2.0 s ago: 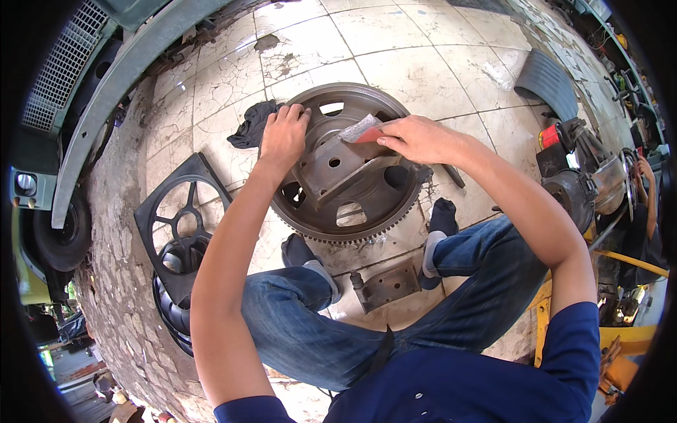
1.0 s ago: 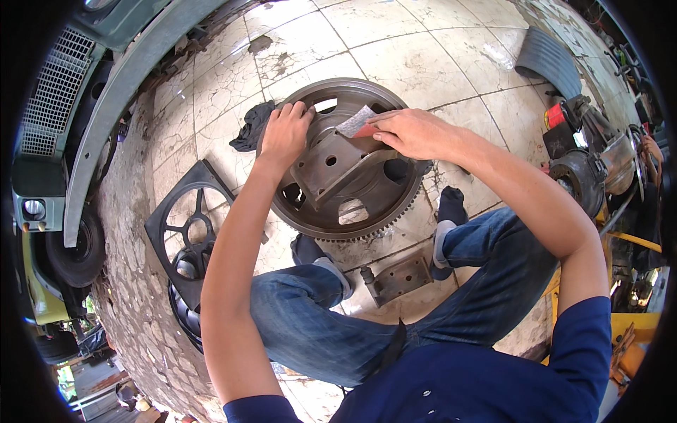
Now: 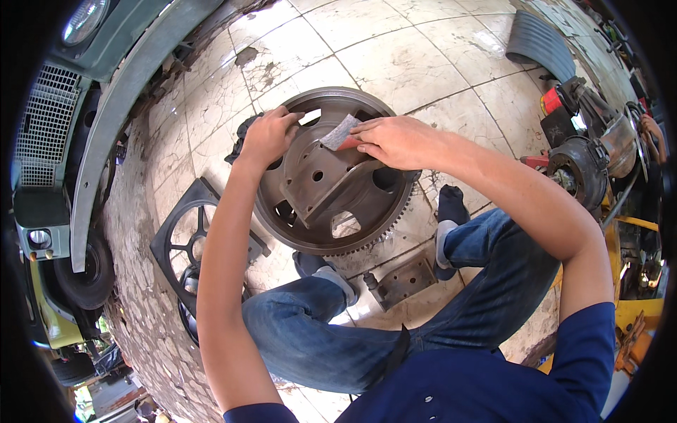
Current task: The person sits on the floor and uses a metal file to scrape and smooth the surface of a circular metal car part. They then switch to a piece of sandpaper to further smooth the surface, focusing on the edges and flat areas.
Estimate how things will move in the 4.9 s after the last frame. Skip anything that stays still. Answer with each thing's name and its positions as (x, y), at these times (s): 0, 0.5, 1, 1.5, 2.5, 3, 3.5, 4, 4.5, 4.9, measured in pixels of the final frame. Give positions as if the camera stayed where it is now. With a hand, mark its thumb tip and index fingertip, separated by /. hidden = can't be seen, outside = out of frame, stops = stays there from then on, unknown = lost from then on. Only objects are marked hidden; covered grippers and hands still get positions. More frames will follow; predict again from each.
grey and red sandpaper piece: (342, 134) (334, 134) (347, 140) (355, 142) (340, 195) (330, 216) (339, 187) (356, 171) (372, 137) (388, 143)
left hand: (293, 127)/(298, 116) (300, 147)/(305, 138) (294, 164)/(302, 152) (292, 163)/(302, 154) (286, 166)/(306, 151) (284, 165)/(302, 150) (281, 168)/(301, 150) (290, 165)/(302, 149) (315, 174)/(320, 160) (333, 176)/(336, 159)
right hand: (362, 148)/(359, 144) (350, 149)/(359, 149) (369, 145)/(353, 135) (373, 177)/(347, 151) (369, 193)/(332, 185) (341, 220)/(309, 204) (373, 180)/(345, 173) (379, 179)/(347, 167) (388, 158)/(363, 141) (400, 164)/(380, 141)

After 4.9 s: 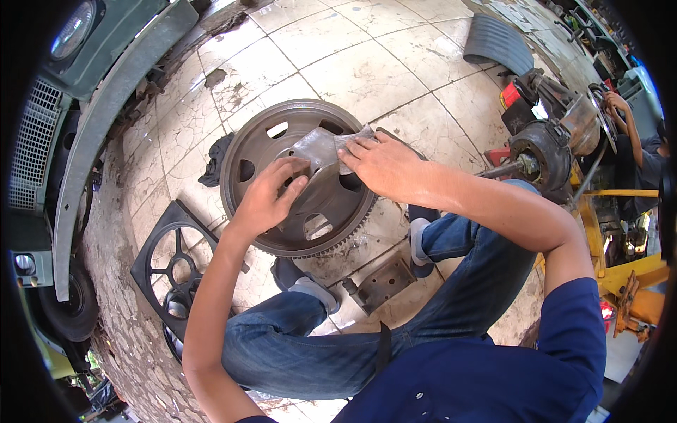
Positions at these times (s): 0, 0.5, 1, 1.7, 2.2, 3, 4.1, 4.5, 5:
grey and red sandpaper piece: (351, 147) (312, 155) (305, 172) (305, 151) (330, 145) (344, 133) (339, 133) (330, 128) (344, 136)
left hand: (302, 181)/(303, 166) (311, 167)/(317, 141) (300, 183)/(304, 171) (300, 165)/(303, 158) (320, 155)/(324, 153) (331, 140)/(333, 139) (338, 136)/(338, 137) (333, 135)/(332, 136) (340, 142)/(341, 142)
right hand: (364, 166)/(344, 146) (323, 167)/(316, 158) (343, 183)/(324, 152) (346, 174)/(329, 145) (346, 180)/(346, 125) (346, 177)/(345, 107) (345, 179)/(343, 105) stops

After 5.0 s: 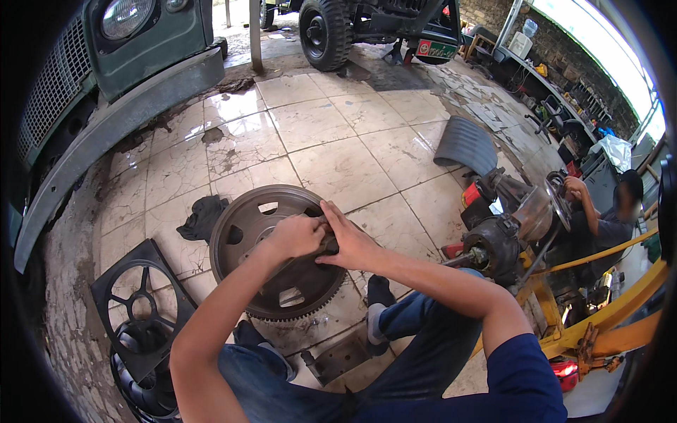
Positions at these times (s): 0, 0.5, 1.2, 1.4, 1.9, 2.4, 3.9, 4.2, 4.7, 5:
grey and red sandpaper piece: (323, 224) (321, 225) (321, 232) (299, 231) (299, 226) (313, 237) (310, 236) (308, 232) (310, 239) (310, 240)
left hand: (319, 229)/(319, 229) (318, 231)/(319, 226) (312, 244)/(314, 239) (292, 235)/(292, 232) (294, 237)/(294, 232) (300, 239)/(300, 235) (300, 237)/(295, 235) (301, 242)/(297, 228) (277, 245)/(293, 231) (278, 242)/(292, 230)
right hand: (318, 261)/(324, 200) (321, 258)/(322, 206) (323, 265)/(322, 218) (321, 255)/(321, 207) (322, 257)/(322, 213) (318, 261)/(321, 209) (317, 253)/(305, 217) (323, 242)/(315, 230) (318, 257)/(303, 242) (317, 261)/(304, 244)

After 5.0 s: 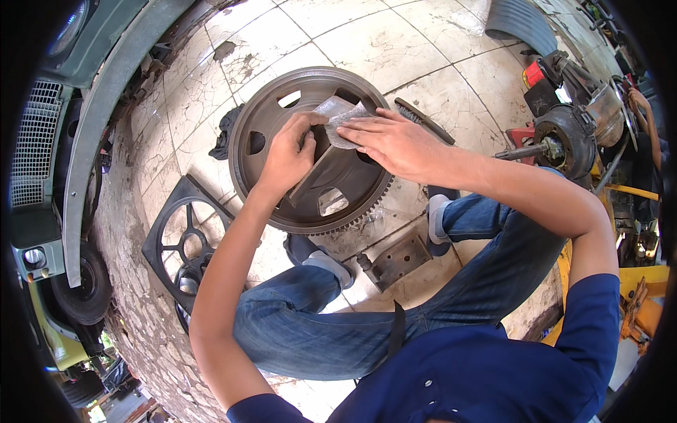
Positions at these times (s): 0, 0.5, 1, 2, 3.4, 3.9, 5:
grey and red sandpaper piece: (346, 128) (328, 145) (326, 145) (332, 143) (342, 133) (334, 151) (315, 145)
left hand: (307, 138)/(323, 120) (292, 134)/(307, 112) (270, 134)/(270, 124) stops
right hand: (359, 154)/(338, 135) (353, 168)/(327, 151) (348, 164)/(326, 143) (351, 156)/(327, 136) (354, 151)/(334, 133) (356, 159)/(332, 140) (349, 162)/(324, 143)

